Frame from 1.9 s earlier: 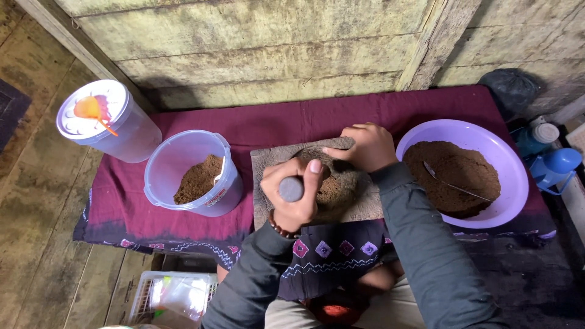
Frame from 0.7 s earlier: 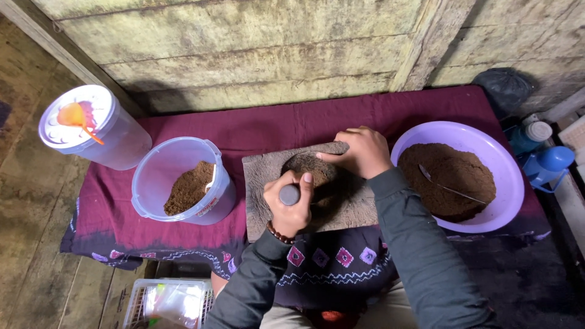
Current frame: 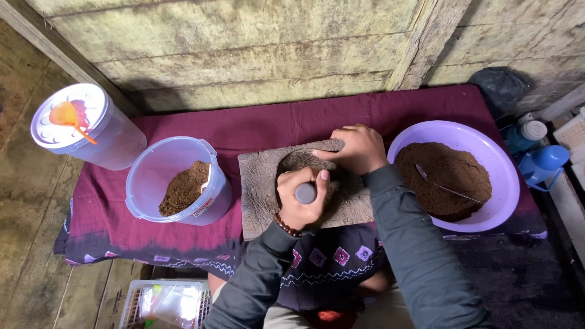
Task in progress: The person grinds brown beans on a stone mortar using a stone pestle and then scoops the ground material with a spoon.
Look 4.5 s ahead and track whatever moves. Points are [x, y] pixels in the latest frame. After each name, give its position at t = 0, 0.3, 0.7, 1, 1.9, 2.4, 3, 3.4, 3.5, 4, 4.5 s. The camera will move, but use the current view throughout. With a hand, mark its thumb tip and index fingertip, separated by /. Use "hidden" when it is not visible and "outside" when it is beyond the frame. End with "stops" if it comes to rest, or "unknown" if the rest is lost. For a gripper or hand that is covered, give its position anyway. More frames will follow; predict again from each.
dark stone pestle: [309, 190] [294, 195] [301, 189] [294, 192] [295, 201] [300, 197] [305, 190] [300, 191] [304, 187] [300, 193] [306, 195]
left hand: [322, 169]/[315, 194] [301, 177]/[298, 206] [306, 168]/[300, 195] [295, 174]/[294, 202] [307, 183]/[298, 213] [307, 183]/[300, 211] [307, 175]/[299, 201] [305, 175]/[298, 204] [305, 169]/[304, 195] [304, 176]/[302, 202] [311, 181]/[303, 206]

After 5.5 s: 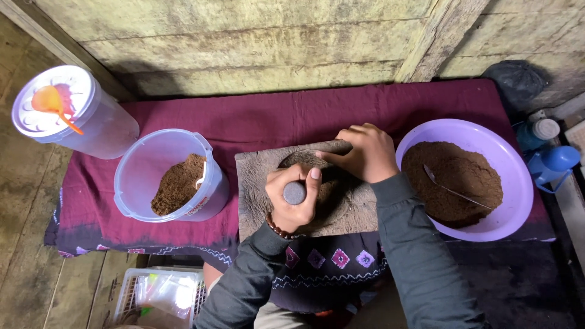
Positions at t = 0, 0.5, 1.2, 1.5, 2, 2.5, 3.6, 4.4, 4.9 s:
dark stone pestle: [304, 189] [305, 187] [288, 188] [296, 193] [303, 192] [298, 196] [315, 202] [309, 196] [309, 189]
left hand: [312, 168]/[304, 195] [312, 167]/[311, 191] [291, 163]/[290, 190] [297, 171]/[293, 203] [310, 173]/[303, 198] [301, 178]/[298, 205] [318, 185]/[313, 214] [314, 179]/[310, 211] [311, 170]/[307, 198]

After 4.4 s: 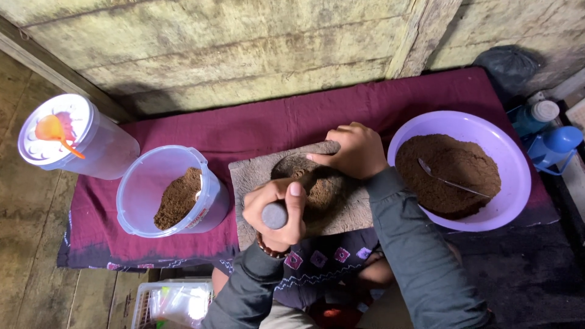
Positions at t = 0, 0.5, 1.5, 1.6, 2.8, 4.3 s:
dark stone pestle: [291, 198] [294, 191] [283, 215] [279, 219] [283, 194] [295, 188]
left hand: [294, 181]/[293, 212] [293, 172]/[293, 200] [289, 198]/[285, 229] [285, 202]/[281, 236] [282, 173]/[282, 199] [303, 168]/[300, 190]

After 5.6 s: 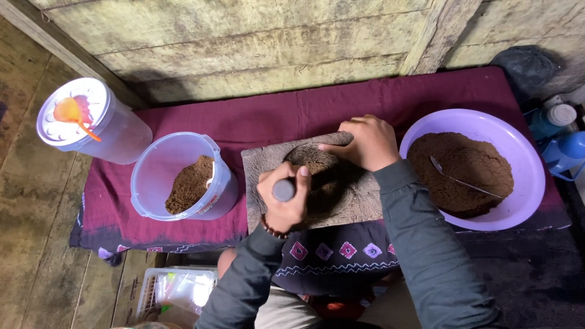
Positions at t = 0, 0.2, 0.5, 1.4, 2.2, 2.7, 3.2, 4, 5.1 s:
dark stone pestle: [299, 184] [301, 184] [298, 185] [302, 178] [294, 184] [292, 184] [298, 179] [306, 180] [305, 195]
left hand: [304, 167]/[297, 191] [304, 167]/[298, 192] [304, 165]/[299, 196] [307, 159]/[300, 183] [294, 163]/[293, 190] [297, 168]/[290, 196] [295, 161]/[293, 188] [308, 163]/[301, 189] [311, 178]/[303, 205]

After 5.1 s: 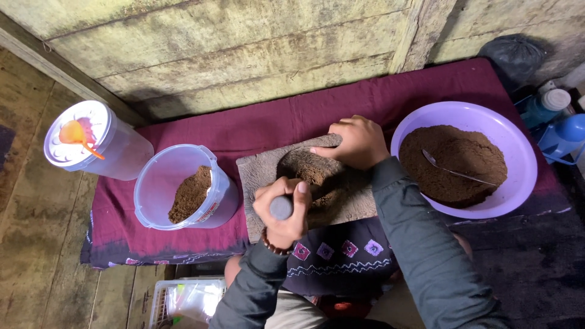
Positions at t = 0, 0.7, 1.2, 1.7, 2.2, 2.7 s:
dark stone pestle: [296, 197] [290, 172] [286, 142] [285, 141] [293, 136] [291, 140]
left hand: [301, 181]/[295, 207] [297, 144]/[295, 166] [280, 105]/[271, 119] [282, 106]/[275, 120] [263, 100]/[273, 107] [292, 145]/[273, 144]
right hand: [313, 150]/[332, 138] [315, 146]/[335, 133] [312, 141]/[331, 126] [309, 125]/[328, 123] [309, 128]/[324, 123] [316, 121]/[326, 116]

